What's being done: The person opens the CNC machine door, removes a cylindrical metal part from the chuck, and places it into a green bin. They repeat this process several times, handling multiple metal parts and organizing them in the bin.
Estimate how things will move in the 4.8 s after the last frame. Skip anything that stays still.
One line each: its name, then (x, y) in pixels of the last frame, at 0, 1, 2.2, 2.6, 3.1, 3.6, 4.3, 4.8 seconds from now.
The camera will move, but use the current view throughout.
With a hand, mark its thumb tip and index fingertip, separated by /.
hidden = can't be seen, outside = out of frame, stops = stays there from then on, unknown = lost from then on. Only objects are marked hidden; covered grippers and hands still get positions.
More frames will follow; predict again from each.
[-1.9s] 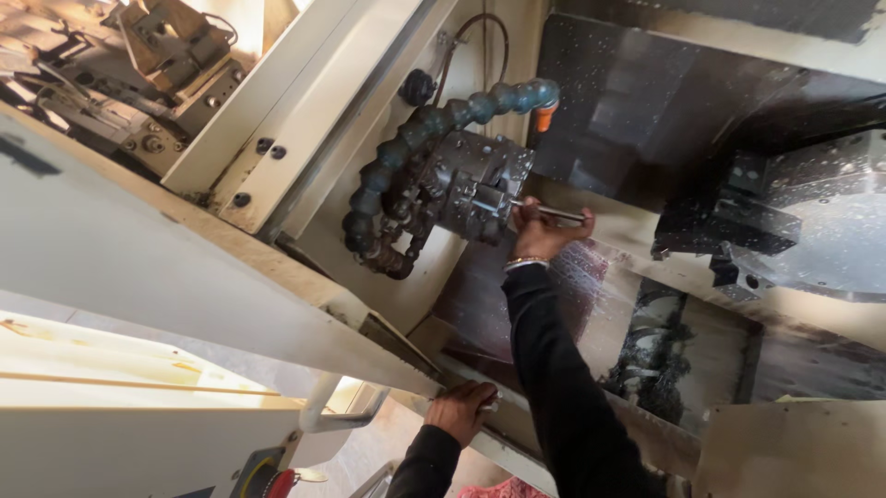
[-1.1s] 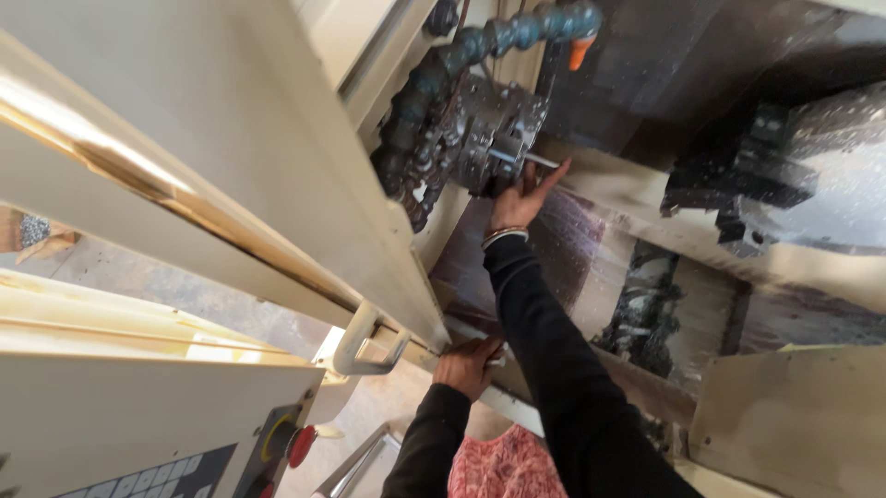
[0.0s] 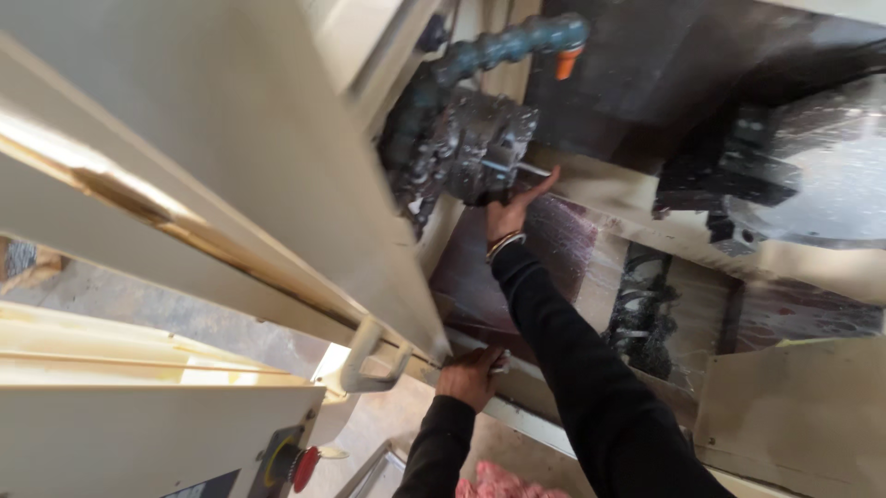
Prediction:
cylindrical steel rod: (497, 367) outside (611, 478) (591, 470) (610, 477) (613, 479) (597, 463) (597, 468)
left hand: (497, 370)/(504, 346) outside (633, 482)/(615, 471) (607, 475)/(590, 477) (620, 484)/(609, 463) (623, 485)/(611, 468) (603, 473)/(598, 451) (606, 466)/(600, 447)
right hand: (493, 194)/(567, 154) outside outside outside outside outside outside outside

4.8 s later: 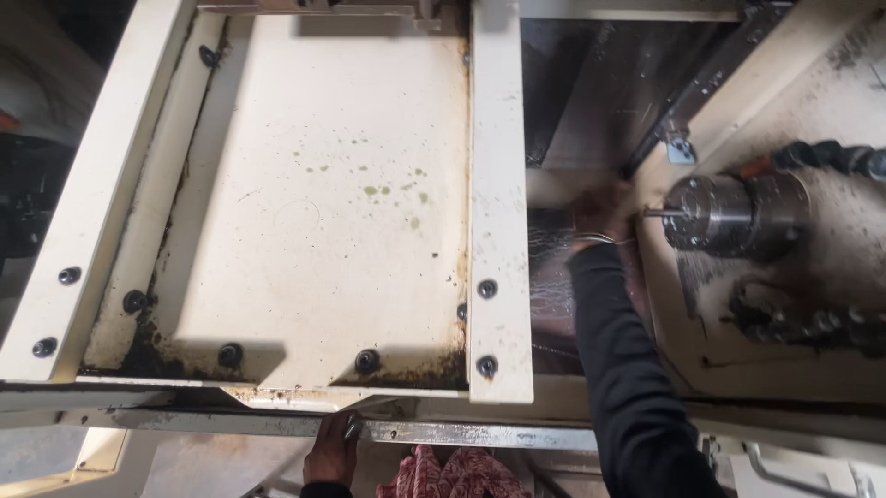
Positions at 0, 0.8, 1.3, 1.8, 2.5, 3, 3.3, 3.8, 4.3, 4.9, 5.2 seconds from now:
cylindrical steel rod: (350, 429) outside outside outside (130, 447) (288, 466) outside outside outside outside outside
cylindrical steel rod: hidden hidden hidden hidden (451, 423) (414, 456) outside outside outside outside outside
cream sliding door with windows and handle: hidden outside outside outside outside (173, 301) (300, 407) stops
cream sliding door with windows and handle: (796, 463) hidden hidden hidden (644, 317) (649, 366) (593, 380) stops
left hand: (356, 423)/(353, 410) (214, 457)/(227, 449) outside outside (173, 431)/(183, 415) (317, 466)/(337, 429) (349, 473)/(365, 459) outside outside outside outside
right hand: (626, 177)/(611, 179) (525, 219)/(524, 222) unknown

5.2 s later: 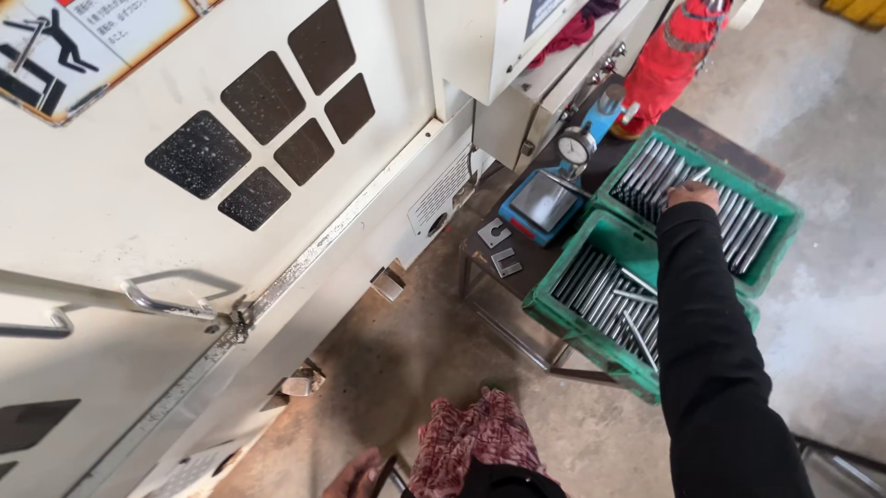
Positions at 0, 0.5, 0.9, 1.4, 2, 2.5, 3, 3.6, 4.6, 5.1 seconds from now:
left hand: (380, 455)/(378, 437) (484, 417)/(490, 402) outside outside outside outside outside outside outside unknown
right hand: (663, 179)/(670, 178) (644, 469)/(638, 446) outside outside outside outside outside unknown

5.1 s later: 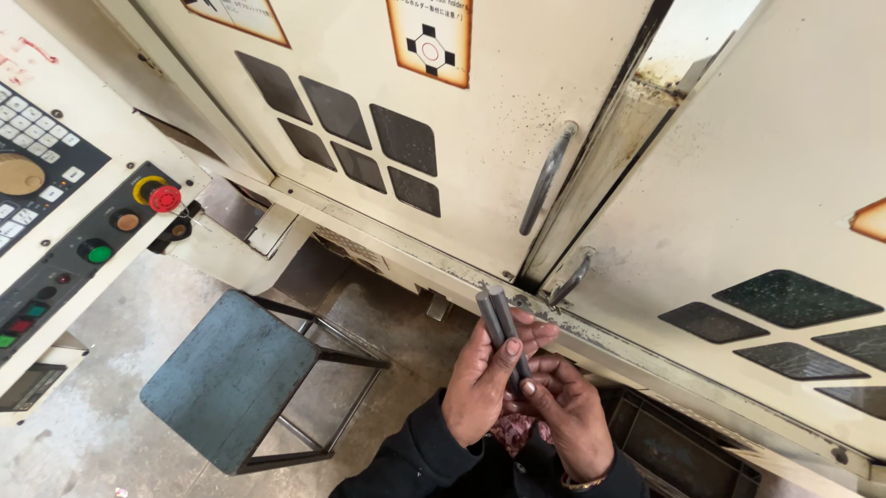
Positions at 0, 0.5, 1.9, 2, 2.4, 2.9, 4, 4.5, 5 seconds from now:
cream sliding door with windows and warning labels: (395, 111) (395, 111) (328, 25) (290, 15) (227, 21) (211, 48) (202, 32) stops
dull grey steel rod: (496, 336) (481, 334) (424, 207) (398, 196) (308, 162) (245, 136) (227, 125) stops
dull grey steel rod: (509, 333) (542, 346) (626, 313) (627, 311) (632, 305) (629, 307) stops
left hand: (513, 338)/(529, 319) (507, 345)/(529, 331) (445, 209)/(447, 216) (420, 196)/(424, 204) (316, 136)/(331, 150) (239, 97)/(250, 108) (223, 98)/(244, 109) stops
right hand: (531, 384)/(526, 364) (592, 358)/(577, 342) (613, 298)/(603, 311) (613, 297)/(606, 309) (614, 291)/(609, 305) (612, 295)/(602, 310) stops

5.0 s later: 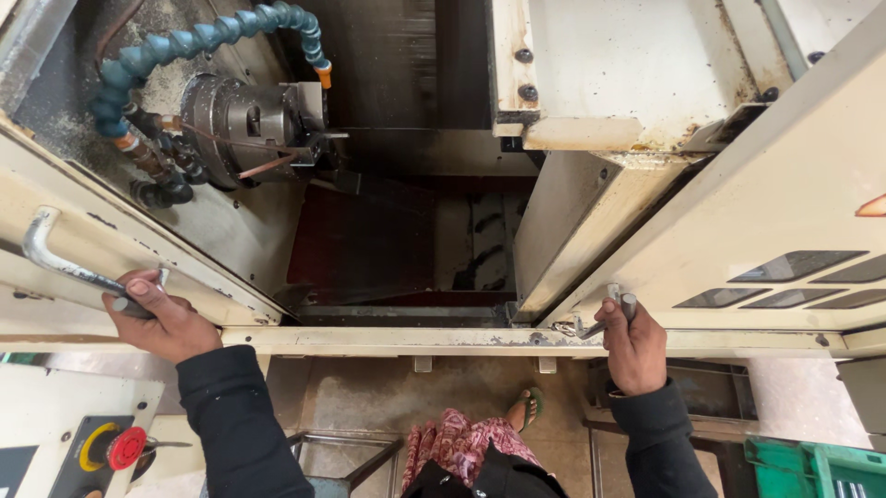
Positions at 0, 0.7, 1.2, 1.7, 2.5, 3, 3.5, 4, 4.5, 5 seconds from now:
dull grey steel rod: (144, 310) (149, 315) (453, 368) (458, 388) (404, 445) (421, 452) (416, 454) (416, 446) (409, 456) (395, 243)
dull grey steel rod: (629, 308) (628, 309) (632, 309) (629, 311) (632, 316) (633, 324) stops
left hand: (133, 284)/(151, 277) (143, 295)/(150, 283) (435, 344)/(446, 322) (455, 353)/(475, 334) (387, 414)/(398, 402) (404, 427)/(409, 410) (398, 429)/(406, 417) (387, 419)/(406, 410) (398, 422)/(413, 415) (388, 251)/(394, 232)
right hand: (610, 300)/(603, 320) (612, 302)/(604, 319) (614, 302)/(608, 315) (613, 303)/(605, 318) (614, 308)/(603, 319) (619, 324)/(603, 327) (617, 320)/(599, 325) (608, 313)/(594, 319) (611, 312)/(600, 320) (612, 322)/(595, 326)

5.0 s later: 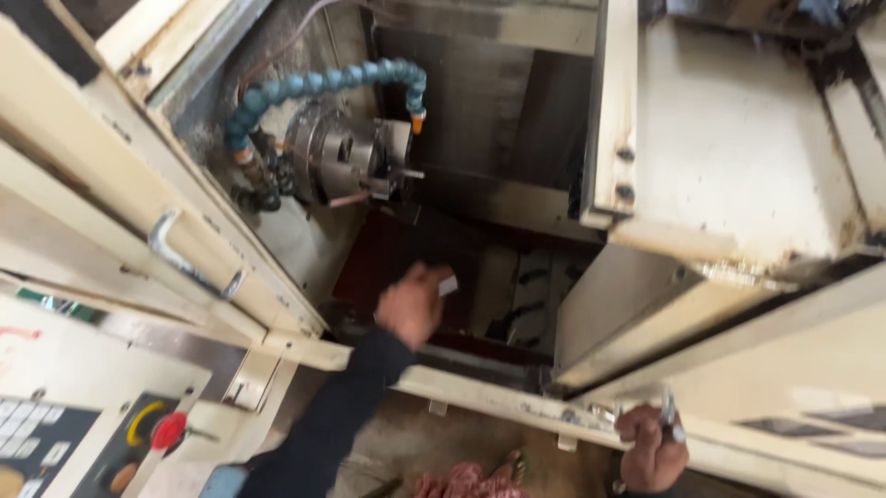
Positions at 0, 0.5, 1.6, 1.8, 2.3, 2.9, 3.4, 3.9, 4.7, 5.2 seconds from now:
dull grey steel rod: (443, 288) hidden (523, 433) (512, 444) (552, 493) outside outside outside (438, 484) (438, 465)
dull grey steel rod: (673, 432) hidden (572, 486) outside outside outside outside outside (523, 444) (511, 442)
shiny machined steel rod: (411, 174) hidden (571, 457) outside outside outside outside stops
left hand: (435, 294)/(444, 277) (424, 184)/(421, 184) (557, 450)/(572, 453) (539, 450)/(558, 442) outside outside outside outside (459, 445)/(490, 426) (454, 424)/(477, 421)
right hand: (654, 423)/(634, 422) (644, 416)/(629, 416) (553, 489)/(564, 469) outside outside outside outside (569, 485)/(550, 492) (545, 453)/(534, 427) (510, 455)/(508, 431)

